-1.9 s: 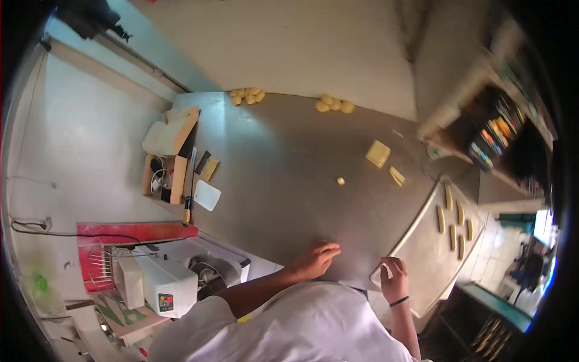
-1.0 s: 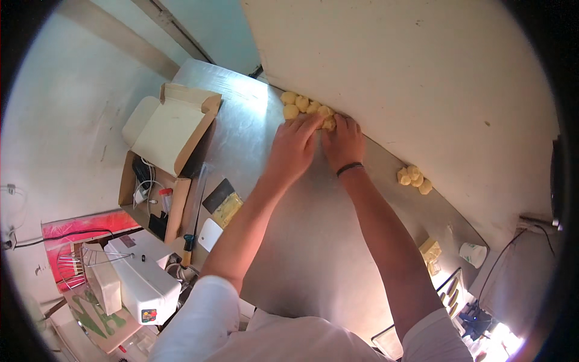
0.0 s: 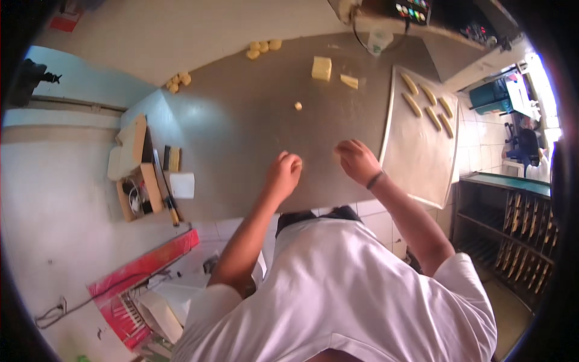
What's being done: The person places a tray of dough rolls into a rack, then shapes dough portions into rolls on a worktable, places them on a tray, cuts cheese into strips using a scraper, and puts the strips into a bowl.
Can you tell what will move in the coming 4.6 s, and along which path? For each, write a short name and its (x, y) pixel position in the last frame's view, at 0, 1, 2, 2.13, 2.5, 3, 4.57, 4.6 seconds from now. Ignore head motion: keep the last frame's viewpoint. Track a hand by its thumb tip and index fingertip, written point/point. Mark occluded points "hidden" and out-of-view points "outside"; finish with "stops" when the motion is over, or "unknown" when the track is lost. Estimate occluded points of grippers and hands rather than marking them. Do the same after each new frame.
dough piece: (236, 137) (297, 165) (298, 167) (298, 167) (298, 167) (298, 167) hidden hidden
cheese strip: (350, 80) (350, 80) (350, 96) (341, 108) (331, 126) hidden hidden hidden
left hand: (296, 165)/(296, 160) (318, 194)/(303, 171) (320, 127)/(321, 125) (336, 120)/(338, 123) (335, 130)/(337, 130) (332, 185)/(334, 180) (316, 148)/(315, 136) (316, 145)/(316, 133)
right hand: (346, 159)/(338, 153) (332, 195)/(333, 171) (360, 103)/(360, 103) (356, 111)/(354, 110) (344, 137)/(342, 135) (341, 183)/(338, 184) (325, 152)/(324, 146) (324, 148)/(324, 142)

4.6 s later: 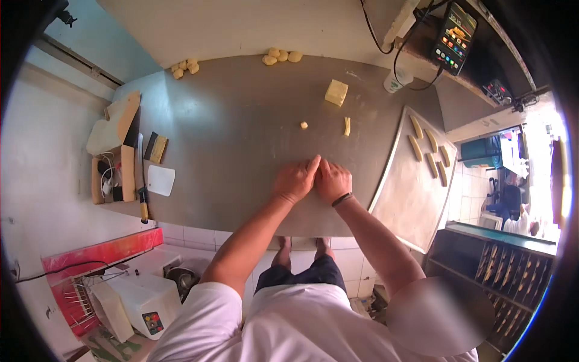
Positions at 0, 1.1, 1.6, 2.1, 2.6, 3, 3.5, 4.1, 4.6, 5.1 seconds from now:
dough piece: hidden hidden (286, 207) (429, 185) (423, 181) stops
dough piece: hidden (357, 182) (343, 209) (437, 192) (436, 196) stops
dough piece: (193, 68) (193, 68) (193, 68) (193, 68) (193, 68) (193, 68) (198, 88) (262, 133) (319, 179) (318, 181)
dough piece: (178, 73) (178, 73) (178, 73) (178, 73) (178, 73) (178, 73) (200, 96) (237, 134) (278, 182) (283, 183)
left hand: (312, 170)/(314, 158) (306, 160)/(294, 136) (282, 207)/(283, 201) (423, 185)/(432, 179) (312, 207)/(319, 198) (234, 157)/(234, 146) (186, 98)/(182, 88) (226, 131)/(226, 130) (275, 182)/(276, 166) (282, 194)/(276, 177)
right hand: (318, 175)/(319, 168) (314, 167)/(329, 145) (351, 217)/(345, 207) (435, 202)/(441, 192) (384, 201)/(381, 193) (280, 115)/(274, 106) (208, 94)/(206, 93) (341, 221)/(338, 215) (305, 192)/(307, 180) (300, 204)/(301, 191)

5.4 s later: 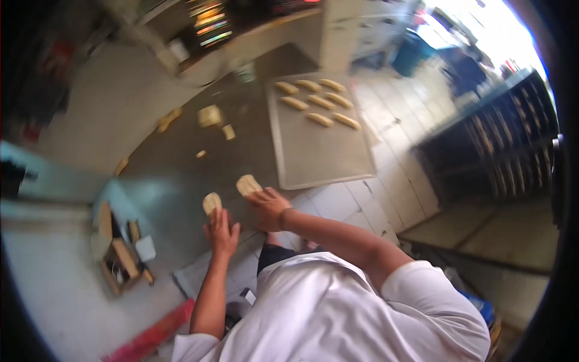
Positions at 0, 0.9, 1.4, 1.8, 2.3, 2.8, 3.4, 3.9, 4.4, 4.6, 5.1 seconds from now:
dough piece: (249, 187) (246, 190) (246, 190) (246, 190) (246, 190) (250, 192) (252, 192) (251, 184) (250, 177) (250, 174) (263, 209)
dough piece: (213, 205) (209, 208) (209, 208) (209, 208) (209, 208) (211, 208) (212, 211) (209, 206) (207, 202) (206, 200) (219, 229)
cheese strip: (231, 132) (226, 138) (220, 158) (242, 159) hidden hidden hidden hidden hidden hidden hidden
cheese strip: (227, 133) (227, 140) (212, 164) (213, 153) stops
left hand: (237, 223)/(225, 209) (208, 203)/(206, 195) (220, 166)/(226, 167) (230, 166)/(224, 160) (262, 221)/(262, 213) (213, 203)/(214, 199) (220, 215)/(218, 208) (224, 188)/(220, 183) (238, 216)/(222, 202) (214, 174)/(198, 164) (218, 233)/(214, 223)
right hand: (259, 222)/(252, 204) (236, 143)/(239, 142) (234, 161)/(234, 164) (256, 160)/(256, 164) (267, 216)/(269, 219) (252, 185)/(249, 185) (260, 196)/(254, 191) (244, 187)/(244, 183) (251, 207)/(249, 183) (223, 164)/(226, 142) (275, 214)/(265, 204)

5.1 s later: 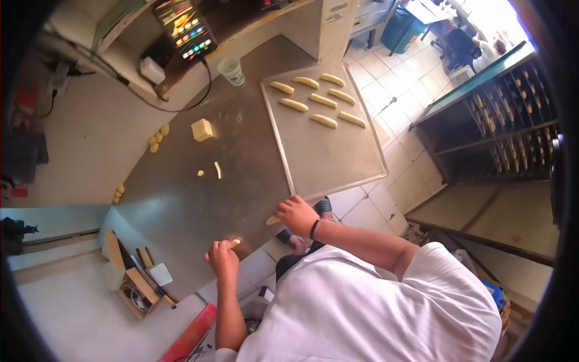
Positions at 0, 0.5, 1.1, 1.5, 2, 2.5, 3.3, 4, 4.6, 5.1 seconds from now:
dough piece: (275, 219) (359, 130) (362, 140) stops
dough piece: (232, 244) (298, 123) stops
dough piece: (120, 190) (120, 190) (120, 190) (120, 190) (120, 185) (173, 203) (255, 191) (255, 193) stops
dough piece: (117, 196) (117, 196) (117, 196) (117, 196) (120, 193) (119, 197) (230, 223) (228, 227) (220, 231) (220, 231)
left hand: (231, 248)/(225, 239) (292, 130)/(299, 120) (259, 226)/(260, 216) (190, 221)/(185, 214) (125, 197)/(118, 193) (126, 196)/(121, 194) (240, 225)/(235, 217) (259, 233)/(241, 220) (243, 241)/(231, 229) (217, 216)/(213, 206)
right hand: (287, 223)/(276, 214) (368, 143)/(363, 135) (304, 159)/(293, 154) (192, 164)/(183, 158) (130, 190)/(124, 185) (183, 196)/(184, 195) (267, 204)/(253, 196) (275, 225)/(257, 199) (234, 159)/(224, 157) (233, 201)/(234, 203)

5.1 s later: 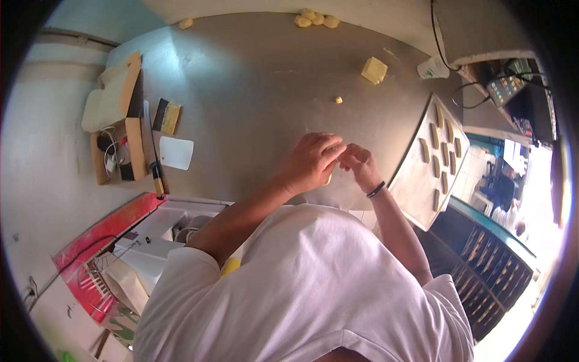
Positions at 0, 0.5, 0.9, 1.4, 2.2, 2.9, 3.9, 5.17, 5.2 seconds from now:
dough piece: (364, 169) (364, 169) (357, 166) (356, 172) (360, 163) (362, 155) (444, 188) hidden hidden
dough piece: (327, 179) (327, 179) (322, 175) (333, 182) (324, 169) (317, 157) (438, 183) (430, 187) (430, 187)
white plastic scraper: (175, 152) (175, 152) (175, 152) (175, 152) (175, 152) hidden hidden (184, 158) (190, 162)
left hand: (332, 160)/(339, 149) (312, 168)/(312, 166) (312, 155)/(314, 152) (320, 157)/(323, 143) (341, 157)/(340, 146) (341, 130)/(329, 105) (418, 173)/(429, 169) (203, 167)/(181, 152) (209, 174)/(187, 157)
right hand: (343, 153)/(338, 153) (355, 180)/(354, 177) (355, 158)/(350, 151) (359, 159)/(355, 151) (350, 153)/(350, 149) (348, 127)/(363, 106) (435, 193)/(438, 188) (374, 73)/(382, 43) (374, 75)/(381, 45)

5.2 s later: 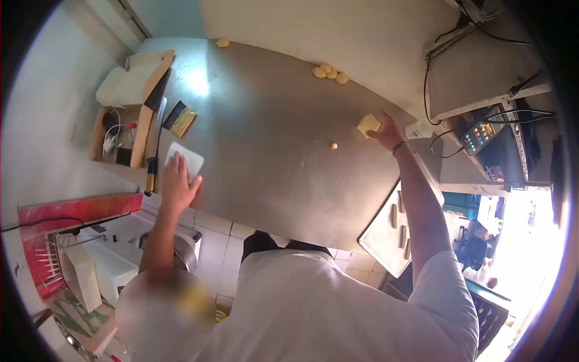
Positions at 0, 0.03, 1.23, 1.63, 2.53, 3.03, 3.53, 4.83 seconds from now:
square cheese slab: (369, 126) (370, 126) (335, 213) (339, 214) (338, 213) (337, 213) (336, 211) (348, 219)
white plastic scraper: (184, 161) (188, 166) (316, 198) (347, 204) (338, 212) (339, 213) (338, 212) (349, 214)
left hand: (197, 177)/(181, 155) (201, 185)/(185, 162) (303, 203)/(298, 190) (329, 210)/(326, 202) (321, 223)/(322, 215) (320, 222)/(321, 217) (320, 223)/(322, 216) (332, 224)/(332, 218)
right hand: (368, 131)/(380, 107) (368, 133)/(379, 108) (324, 223)/(340, 192) (338, 224)/(346, 206) (328, 212)/(330, 204) (325, 210)/(330, 202) (325, 211)/(331, 203) (336, 216)/(339, 204)

